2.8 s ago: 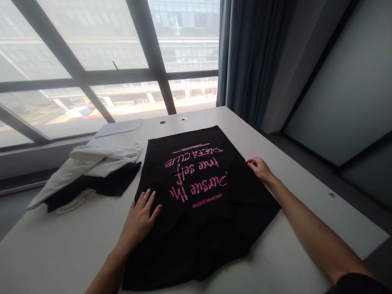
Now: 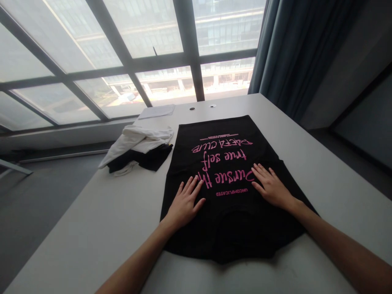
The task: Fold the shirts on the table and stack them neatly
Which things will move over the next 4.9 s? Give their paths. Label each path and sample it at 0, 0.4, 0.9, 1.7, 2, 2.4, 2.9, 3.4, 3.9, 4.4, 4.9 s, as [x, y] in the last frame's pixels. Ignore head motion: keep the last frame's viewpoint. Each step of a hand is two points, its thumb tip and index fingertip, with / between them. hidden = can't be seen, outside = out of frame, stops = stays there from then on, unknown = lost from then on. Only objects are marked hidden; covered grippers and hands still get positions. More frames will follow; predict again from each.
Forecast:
left hand: [204, 199]/[204, 181] [193, 181]/[190, 168] [202, 189]/[196, 174] [193, 183]/[188, 170] [198, 187]/[194, 173] [205, 195]/[201, 177] [207, 198]/[201, 178] unknown
right hand: [253, 183]/[249, 169] [254, 182]/[249, 169] [251, 186]/[253, 167] [254, 174]/[258, 161] [255, 176]/[259, 161] [252, 182]/[253, 166] stops

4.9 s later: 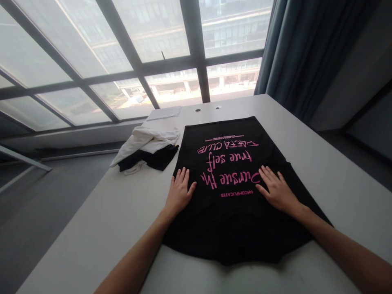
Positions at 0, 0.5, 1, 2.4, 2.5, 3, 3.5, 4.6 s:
right hand: [257, 185]/[257, 169] [270, 176]/[277, 164] [274, 173]/[281, 162] [266, 176]/[269, 164] [266, 177]/[268, 164] [261, 187]/[257, 173] [287, 247]/[271, 222] [293, 223]/[286, 217]

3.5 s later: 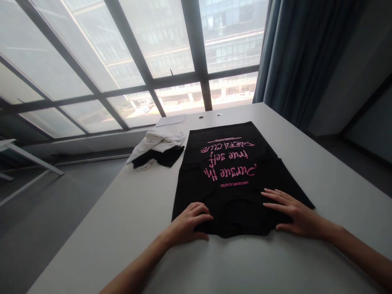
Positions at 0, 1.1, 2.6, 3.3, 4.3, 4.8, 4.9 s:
black T-shirt with pink lettering: [230, 173] [231, 169] [230, 164] [229, 159] [226, 151] stops
left hand: [209, 241]/[213, 220] [201, 211]/[205, 207] [182, 197]/[181, 191] [177, 184]/[174, 185] [190, 153]/[187, 156] stops
right hand: [277, 226]/[263, 205] [280, 204]/[275, 200] [292, 183]/[291, 175] [289, 166]/[289, 165] [263, 143]/[264, 145] stops

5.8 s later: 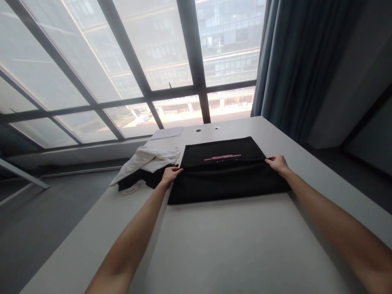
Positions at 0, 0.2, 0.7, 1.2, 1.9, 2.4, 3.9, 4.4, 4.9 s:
left hand: [186, 169]/[182, 171] [186, 168]/[182, 169] [213, 169]/[212, 162] [229, 177]/[227, 168] [199, 172]/[195, 166] [199, 172]/[196, 166] [190, 177]/[188, 171] [190, 177]/[188, 172] [231, 204]/[230, 187]
right hand: [265, 160]/[268, 160] [265, 159]/[268, 159] [241, 162]/[243, 155] [242, 165]/[244, 157] [252, 165]/[257, 159] [251, 168]/[254, 163] [256, 168]/[259, 163] [268, 164]/[270, 160] [232, 184]/[230, 174]

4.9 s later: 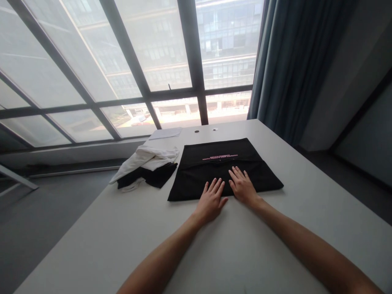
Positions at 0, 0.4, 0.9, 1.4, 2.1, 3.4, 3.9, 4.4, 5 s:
black T-shirt with pink lettering: [221, 169] [221, 169] [221, 169] [222, 169] [226, 198] [231, 219] [231, 221] [230, 212] [225, 189]
left hand: [229, 200]/[227, 184] [226, 200]/[226, 186] [178, 204]/[182, 191] [170, 200]/[177, 196] [153, 251]/[162, 244] [139, 288]/[153, 278] [133, 293]/[146, 286] [123, 250]/[130, 245] [175, 175]/[172, 180]
right hand: [229, 182]/[227, 172] [230, 181]/[227, 172] [269, 189]/[264, 178] [276, 186]/[269, 186] [304, 228]/[294, 224] [337, 268]/[320, 256] [347, 268]/[329, 260] [346, 214]/[332, 208] [261, 162]/[263, 163]

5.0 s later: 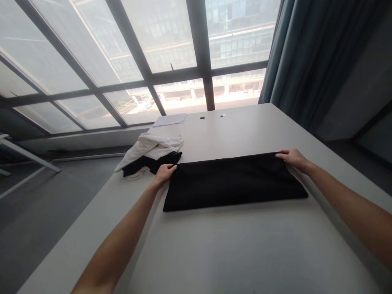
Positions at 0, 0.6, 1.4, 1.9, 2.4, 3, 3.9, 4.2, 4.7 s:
left hand: [178, 165]/[176, 170] [178, 163]/[177, 166] [225, 166]/[223, 158] [225, 167]/[223, 158] [218, 162]/[216, 154] [222, 169]/[220, 159] [236, 185]/[236, 172] unknown
right hand: [275, 153]/[277, 154] [276, 154]/[275, 154] [230, 166]/[228, 158] [246, 158]/[247, 150] [257, 158]/[259, 152] [251, 158]/[251, 150] [253, 161]/[257, 152] [263, 157]/[267, 150] [266, 156]/[266, 149]

